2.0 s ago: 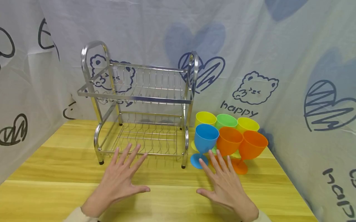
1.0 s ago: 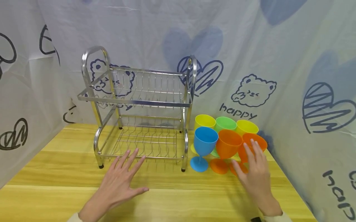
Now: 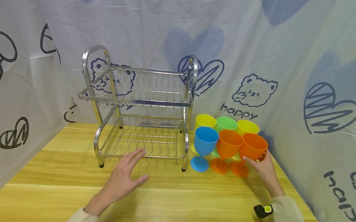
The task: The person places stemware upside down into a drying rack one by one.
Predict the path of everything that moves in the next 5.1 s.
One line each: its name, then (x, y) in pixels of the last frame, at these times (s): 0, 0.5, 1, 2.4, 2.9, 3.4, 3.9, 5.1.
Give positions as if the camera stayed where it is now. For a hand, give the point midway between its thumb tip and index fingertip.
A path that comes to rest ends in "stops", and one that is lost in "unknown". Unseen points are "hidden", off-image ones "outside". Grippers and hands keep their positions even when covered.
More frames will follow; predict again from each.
orange plastic goblet: (251, 150) (252, 151) (258, 155) (215, 159) (205, 157) (198, 162) (196, 164) (197, 146)
left hand: (148, 160) (144, 153) (143, 152) (168, 154) (180, 154) (185, 158) (184, 159) (175, 144)
right hand: (247, 147) (248, 151) (251, 154) (214, 158) (204, 156) (195, 160) (193, 162) (201, 143)

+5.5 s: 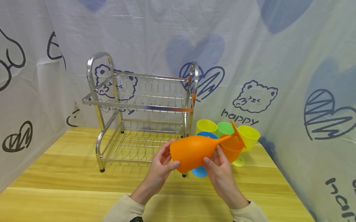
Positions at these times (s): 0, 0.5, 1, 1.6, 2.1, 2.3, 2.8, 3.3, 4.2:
orange plastic goblet: (199, 150) (206, 151) (216, 151) (212, 138) (191, 116) (178, 109) (149, 77) (126, 70) (117, 80)
left hand: (178, 148) (162, 142) (92, 100) (99, 93) stops
right hand: (203, 145) (209, 146) (216, 146) (213, 135) (194, 114) (182, 106) (152, 75) (129, 68) (119, 78)

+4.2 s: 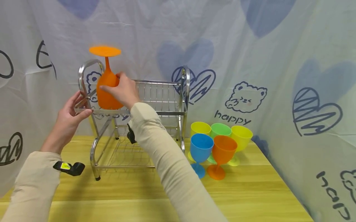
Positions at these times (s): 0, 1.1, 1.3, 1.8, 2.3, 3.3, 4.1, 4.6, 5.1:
left hand: (91, 100) (91, 101) (91, 102) (90, 104) (89, 109) (121, 132) (142, 148) (146, 153) (148, 155)
right hand: (111, 84) (115, 86) (116, 83) (132, 85) (178, 98) (224, 137) (224, 150) (220, 152) (226, 152)

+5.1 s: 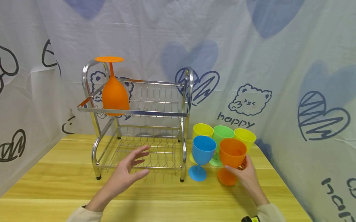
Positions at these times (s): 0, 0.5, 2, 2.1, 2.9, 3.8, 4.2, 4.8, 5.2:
orange plastic goblet: (232, 157) (229, 156) (202, 172) (203, 172) (197, 154) (196, 154) (202, 149) (210, 135) (208, 121)
left hand: (150, 155) (157, 154) unknown
right hand: (228, 155) (226, 156) (199, 170) (199, 170) (206, 156) (198, 149) (201, 145) (210, 134) (208, 119)

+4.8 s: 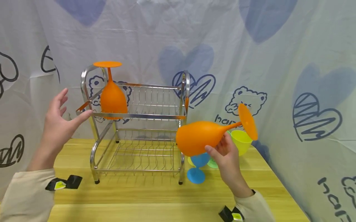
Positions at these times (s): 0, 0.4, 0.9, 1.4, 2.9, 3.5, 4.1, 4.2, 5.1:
orange plastic goblet: (206, 136) (203, 122) (190, 105) (169, 95) (141, 96) stops
left hand: (83, 101) (85, 102) (90, 103) (90, 103) (90, 104) (90, 104) (89, 105) (89, 105) (89, 123)
right hand: (206, 135) (205, 121) (194, 104) (174, 94) (142, 93) (142, 94) (144, 83) (145, 81) (197, 103)

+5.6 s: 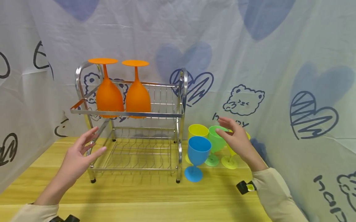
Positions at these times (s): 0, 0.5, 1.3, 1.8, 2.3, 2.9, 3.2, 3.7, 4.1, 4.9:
blue plastic goblet: (198, 154) (198, 154) (198, 154) (200, 154) (201, 156) (191, 162) (191, 165) (192, 166) (190, 159) (187, 152)
left hand: (105, 135) (128, 146) (146, 155) (147, 154) (154, 154) (173, 157) (181, 159) (182, 161) (173, 154) (166, 150)
right hand: (213, 123) (208, 140) (198, 149) (200, 151) (200, 154) (192, 161) (189, 163) (188, 164) (190, 162) (193, 148)

